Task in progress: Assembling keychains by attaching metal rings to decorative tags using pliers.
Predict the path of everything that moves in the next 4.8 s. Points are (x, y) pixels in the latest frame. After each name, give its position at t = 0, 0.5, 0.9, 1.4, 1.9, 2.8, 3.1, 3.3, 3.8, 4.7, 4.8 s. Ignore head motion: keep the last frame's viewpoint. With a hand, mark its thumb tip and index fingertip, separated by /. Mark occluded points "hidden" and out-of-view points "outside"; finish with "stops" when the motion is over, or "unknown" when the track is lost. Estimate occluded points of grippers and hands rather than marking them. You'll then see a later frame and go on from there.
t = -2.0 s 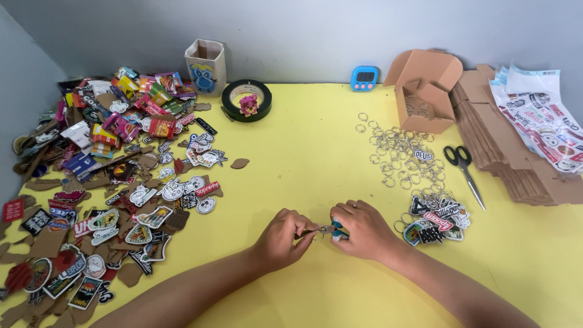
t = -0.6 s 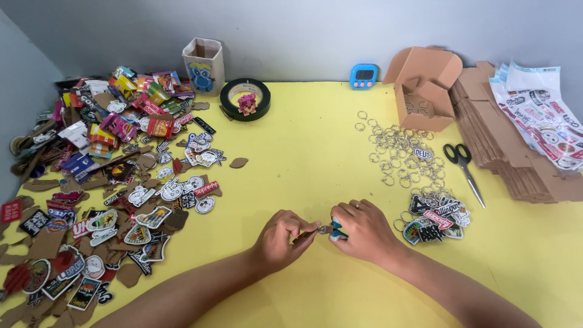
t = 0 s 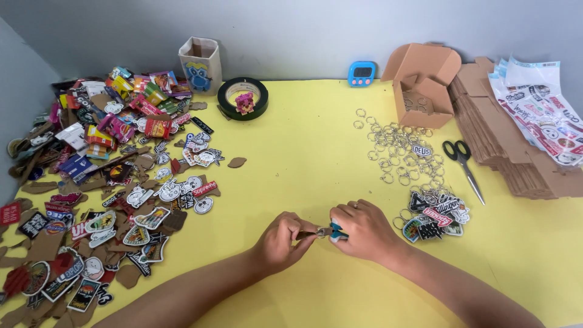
blue-handled pliers: (335, 232) (337, 229) (336, 230) (336, 231) (336, 230) (334, 231) (334, 231) (334, 233) (334, 233) (332, 218) (334, 227)
red logo tag with key ring: (305, 235) (304, 234) (303, 235) (303, 235) (303, 235) (303, 235) (303, 235) (303, 236) (304, 236) (297, 213) (301, 216)
left hand: (314, 234)/(293, 238) (312, 232)/(290, 235) (312, 231)/(291, 236) (312, 232)/(291, 239) (312, 233)/(290, 237) (313, 234)/(291, 238) (313, 233)/(291, 238) (313, 234)/(290, 240) (312, 236)/(290, 240) (310, 213)/(288, 203) (315, 220)/(296, 208)
right hand: (335, 228)/(340, 224) (336, 227)/(341, 222) (337, 228)/(342, 222) (338, 229)/(342, 224) (336, 228)/(341, 223) (336, 229)/(341, 224) (336, 229)/(340, 223) (336, 231)/(340, 224) (337, 230)/(341, 224) (319, 232)/(316, 219) (322, 226)/(320, 226)

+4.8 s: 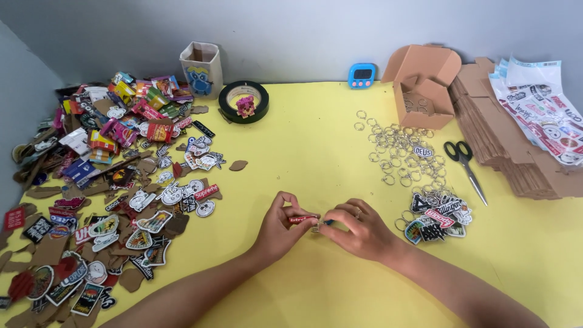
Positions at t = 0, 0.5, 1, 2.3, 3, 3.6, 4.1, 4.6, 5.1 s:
red logo tag with key ring: (302, 219) (307, 217) (308, 222) (446, 218) stops
blue Durex tag: hidden hidden hidden hidden hidden hidden hidden (128, 156) (308, 228)
left hand: (316, 223)/(297, 210) (320, 223)/(316, 208) (321, 226)/(321, 218) (291, 225)/(292, 220) (165, 199)/(157, 179) (148, 205)/(131, 184) (143, 195)/(147, 194) (137, 165)/(136, 161) (300, 228)/(299, 222)
right hand: (324, 228)/(321, 229) (332, 209)/(329, 208) (332, 211)/(331, 211) (323, 295)/(316, 293) (312, 292)/(311, 294) (312, 289)/(311, 293) (311, 289)/(311, 292) (312, 287)/(311, 292) (321, 261)/(323, 256)

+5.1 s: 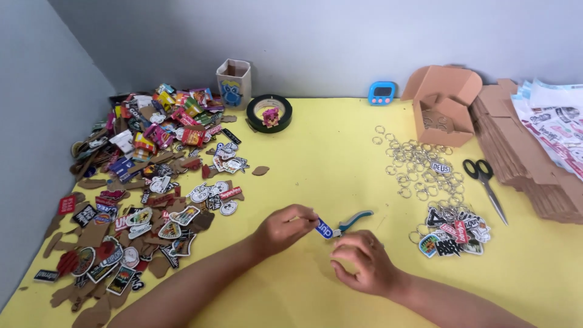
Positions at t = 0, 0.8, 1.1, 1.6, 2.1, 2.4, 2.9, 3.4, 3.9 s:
blue Durex tag: (322, 228) (328, 240) (332, 233) (330, 226) (325, 219) (324, 217) (327, 222) (333, 233) (334, 231)
thin metal needle: (379, 221) (379, 221) (379, 221) (379, 221) (381, 217) (388, 202) (353, 217) (339, 234) (342, 234)
left hand: (314, 227)/(313, 222) (329, 242)/(338, 237) (331, 241)/(335, 229) (324, 232)/(328, 221) (320, 226)/(324, 212) (319, 222)/(322, 211) (321, 226)/(321, 216) (331, 239)/(327, 237) (329, 236)/(330, 228)
right hand: (334, 261)/(336, 255) (335, 242)/(337, 241) (337, 241)/(339, 239) (389, 221)/(383, 217) (386, 220)/(389, 218) (393, 207)/(391, 203) (360, 225)/(350, 223) (341, 243)/(344, 245) (344, 237)/(352, 238)

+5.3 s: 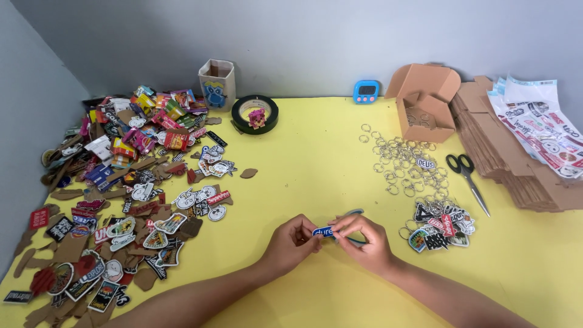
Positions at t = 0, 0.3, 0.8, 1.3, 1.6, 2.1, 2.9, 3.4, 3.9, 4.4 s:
right hand: (337, 236)/(343, 237) (335, 236)/(342, 238) (334, 237)/(343, 241) (334, 238)/(345, 245) (331, 239)/(342, 246) (334, 231)/(336, 219) (334, 233)/(335, 233) (329, 235)/(332, 236) (331, 232)/(333, 234) (335, 228)/(337, 230)

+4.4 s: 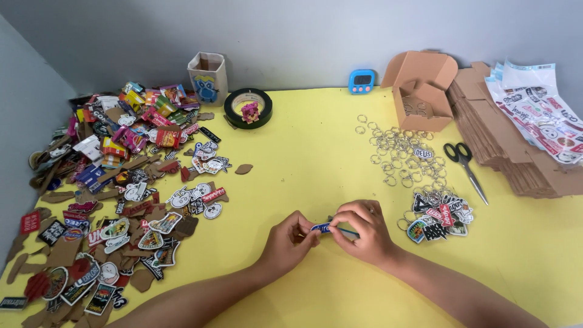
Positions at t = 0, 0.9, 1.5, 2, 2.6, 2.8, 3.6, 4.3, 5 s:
left hand: (318, 233)/(310, 236) (316, 230)/(310, 236) (318, 233)/(310, 238) (315, 229)/(307, 235) (319, 233)/(311, 240) (317, 230)/(309, 236) (319, 234)/(310, 239) (318, 232)/(309, 236) (308, 219)/(302, 223)
right hand: (332, 223)/(335, 225) (330, 228)/(336, 230) (330, 222)/(332, 223) (328, 227)/(332, 226) (326, 226)/(325, 229) (331, 227)/(335, 229) (323, 232)/(327, 232) (329, 223)/(329, 223) (344, 226)/(343, 227)

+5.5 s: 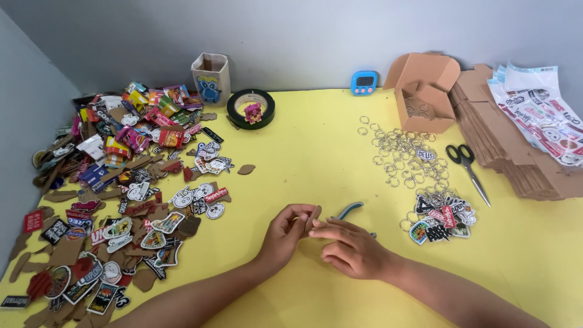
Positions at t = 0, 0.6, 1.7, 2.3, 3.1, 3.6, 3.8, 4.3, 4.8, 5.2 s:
blue Durex tag: (312, 221) (322, 224) (324, 231) (324, 226) (325, 225) (324, 230) (324, 225) (323, 231) (320, 219) (320, 216)
left hand: (305, 215)/(314, 211) (316, 225)/(312, 227) (322, 235)/(318, 239) (319, 230)/(317, 233) (318, 229)/(314, 232) (323, 236)/(319, 240) (318, 229)/(315, 232) (322, 234)/(319, 238) (310, 218)/(304, 212) (308, 215)/(322, 212)
right hand: (324, 256)/(326, 254) (336, 231)/(338, 234) (328, 228)/(333, 229) (330, 226)/(333, 224) (328, 229)/(335, 230) (330, 224)/(332, 223) (329, 231)/(329, 228) (328, 229)/(333, 229) (332, 247)/(336, 243) (320, 251)/(326, 249)

